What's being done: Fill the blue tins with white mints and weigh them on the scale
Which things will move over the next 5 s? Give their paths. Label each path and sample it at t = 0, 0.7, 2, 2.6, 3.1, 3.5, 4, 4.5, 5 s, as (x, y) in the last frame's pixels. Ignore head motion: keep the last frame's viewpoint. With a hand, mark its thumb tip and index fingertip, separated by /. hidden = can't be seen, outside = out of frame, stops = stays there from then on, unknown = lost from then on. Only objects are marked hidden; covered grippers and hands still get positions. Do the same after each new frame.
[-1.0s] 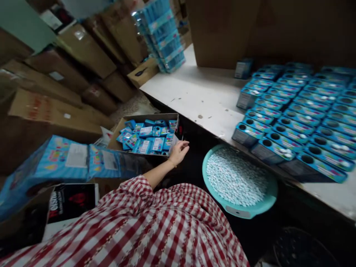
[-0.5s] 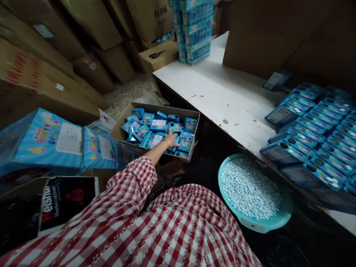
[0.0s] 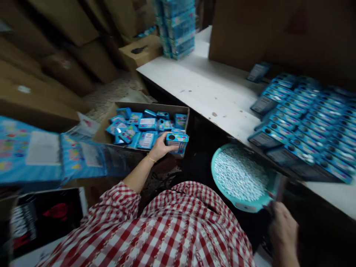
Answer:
narrow metal scoop: (276, 191) (251, 184) (262, 172) (246, 181) (259, 174) (259, 171) (246, 177) (259, 176) (257, 172)
blue mint tin: (177, 142) (235, 173) (240, 165) (236, 165) (236, 161) (237, 165) (234, 165) (233, 159) (238, 166)
left hand: (178, 147)/(174, 136) (242, 171)/(238, 162) (242, 172)/(246, 165) (241, 165)/(235, 158) (237, 168)/(238, 159) (239, 170)/(243, 163) (238, 165)/(233, 157) (234, 165)/(232, 156) (239, 172)/(244, 164)
right hand: (272, 199)/(263, 197) (250, 186)/(249, 182) (281, 182)/(272, 178) (244, 182)/(244, 177) (270, 186)/(266, 177) (276, 180)/(268, 175) (246, 181)/(243, 175) (265, 187)/(262, 180) (271, 179)/(263, 177)

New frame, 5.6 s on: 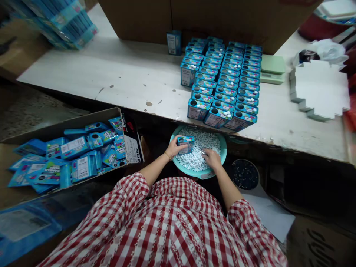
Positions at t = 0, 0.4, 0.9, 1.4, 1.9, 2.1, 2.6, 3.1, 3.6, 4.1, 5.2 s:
narrow metal scoop: (203, 152) (207, 148) (199, 146) (216, 153) (217, 155) (219, 158) (213, 158) (215, 157) (202, 152) (204, 146) (205, 149)
blue mint tin: (185, 144) (184, 142) (185, 144) (180, 86) (185, 81) stops
blue mint tin: (116, 125) (116, 125) (116, 125) (116, 125) (116, 125) (119, 125) (112, 130) (162, 179) (180, 148) (192, 148) (179, 142)
left hand: (187, 146)/(183, 139) (184, 148)/(181, 139) (188, 151)/(188, 142) (181, 87)/(178, 78) (118, 123)/(113, 116) (119, 130)/(107, 120) (116, 133)/(107, 126) (164, 187)/(175, 171) (184, 160)/(180, 136) (194, 156)/(193, 138) (186, 152)/(177, 132)
right hand: (204, 155)/(203, 151) (214, 156)/(211, 149) (211, 152)/(208, 147) (219, 162)/(219, 155) (221, 162)/(222, 158) (222, 165)/(223, 161) (218, 165)/(219, 160) (221, 163)/(220, 159) (206, 157)/(205, 151) (212, 152)/(211, 149) (209, 155)/(207, 150)

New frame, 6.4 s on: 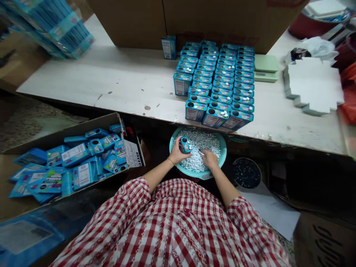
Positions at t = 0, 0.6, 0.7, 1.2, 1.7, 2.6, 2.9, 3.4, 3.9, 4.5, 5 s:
narrow metal scoop: (206, 146) (202, 146) (201, 145) (213, 150) (200, 154) (201, 145) (209, 149) (209, 149) (214, 156) (200, 159) (203, 158)
blue mint tin: (185, 145) (186, 146) (187, 147) (182, 146) (181, 145) (187, 148) (184, 143) (190, 147) (166, 101) (177, 89) (178, 89)
left hand: (191, 155)/(182, 137) (191, 155)/(185, 135) (191, 155)/(186, 136) (189, 155)/(181, 136) (189, 155)/(180, 136) (190, 156)/(187, 138) (190, 154)/(182, 134) (190, 154)/(188, 138) (181, 109)/(158, 94) (189, 99)/(179, 94) (128, 136)/(115, 133)

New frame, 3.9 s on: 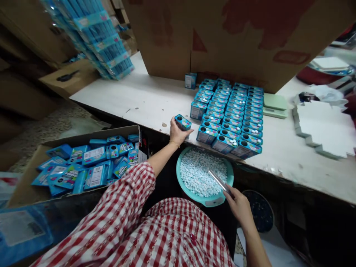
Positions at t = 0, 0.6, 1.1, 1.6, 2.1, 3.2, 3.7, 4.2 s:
narrow metal scoop: (220, 182) (205, 182) (208, 183) (211, 179) (217, 182) (212, 170) (210, 169) hidden
blue mint tin: (182, 123) (193, 114) stops
blue mint tin: (133, 156) (133, 156) (133, 156) (126, 157) (170, 191) (193, 167) (196, 169) (195, 165)
left hand: (194, 131)/(177, 116) (202, 123)/(194, 118) (142, 148)/(132, 143) (131, 158)/(123, 149) (169, 196)/(172, 184) (194, 179)/(194, 158) (196, 179)/(198, 159) (199, 177)/(195, 158)
right hand: (225, 192)/(224, 185) (210, 193)/(211, 185) (212, 193)/(214, 185) (214, 190)/(216, 182) (222, 189)/(222, 183) (217, 178)/(215, 172) (219, 177)/(218, 172) unknown

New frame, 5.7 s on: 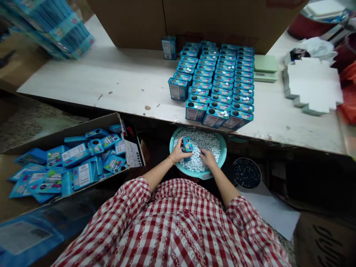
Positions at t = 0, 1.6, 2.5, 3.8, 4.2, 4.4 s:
narrow metal scoop: (200, 151) (198, 149) (202, 147) (213, 160) (211, 159) (208, 159)
blue mint tin: (187, 145) (181, 144) (188, 149) (168, 100) (178, 95) (178, 95)
left hand: (191, 154)/(186, 137) (189, 155)/(182, 137) (186, 158)/(189, 140) (181, 105)/(161, 90) (157, 108)/(148, 96) (120, 123)/(110, 115)
right hand: (199, 154)/(198, 150) (202, 154)/(201, 149) (210, 152)/(208, 146) (218, 166)/(217, 161) (215, 167)/(214, 162) (212, 165)/(213, 160)

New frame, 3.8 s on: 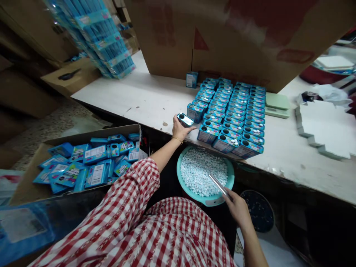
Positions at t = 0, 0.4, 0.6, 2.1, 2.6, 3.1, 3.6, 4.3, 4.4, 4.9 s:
narrow metal scoop: (219, 186) (217, 185) (213, 184) (214, 180) (217, 181) (206, 174) (212, 171) (212, 169) (217, 171) (210, 175)
blue mint tin: (185, 122) (194, 119) stops
blue mint tin: (134, 154) (134, 154) hidden (119, 145) (166, 190) (170, 191) (185, 168) (196, 168) (194, 166) (197, 165)
left hand: (195, 128)/(180, 113) (174, 127)/(168, 117) (140, 135)/(134, 127) (124, 147)/(116, 139) (168, 186)/(171, 178) (156, 205)/(176, 194) (184, 173)/(184, 164) (193, 173)/(196, 163) (192, 171)/(193, 162) (196, 166)/(195, 162)
right hand: (224, 195)/(223, 188) (221, 195)/(220, 189) (217, 192)/(218, 187) (218, 187)/(218, 182) (225, 188)/(223, 182) (205, 177)/(205, 172) (215, 179)/(214, 172) (220, 175)/(219, 173) (226, 179)/(225, 174) (207, 179)/(206, 174)

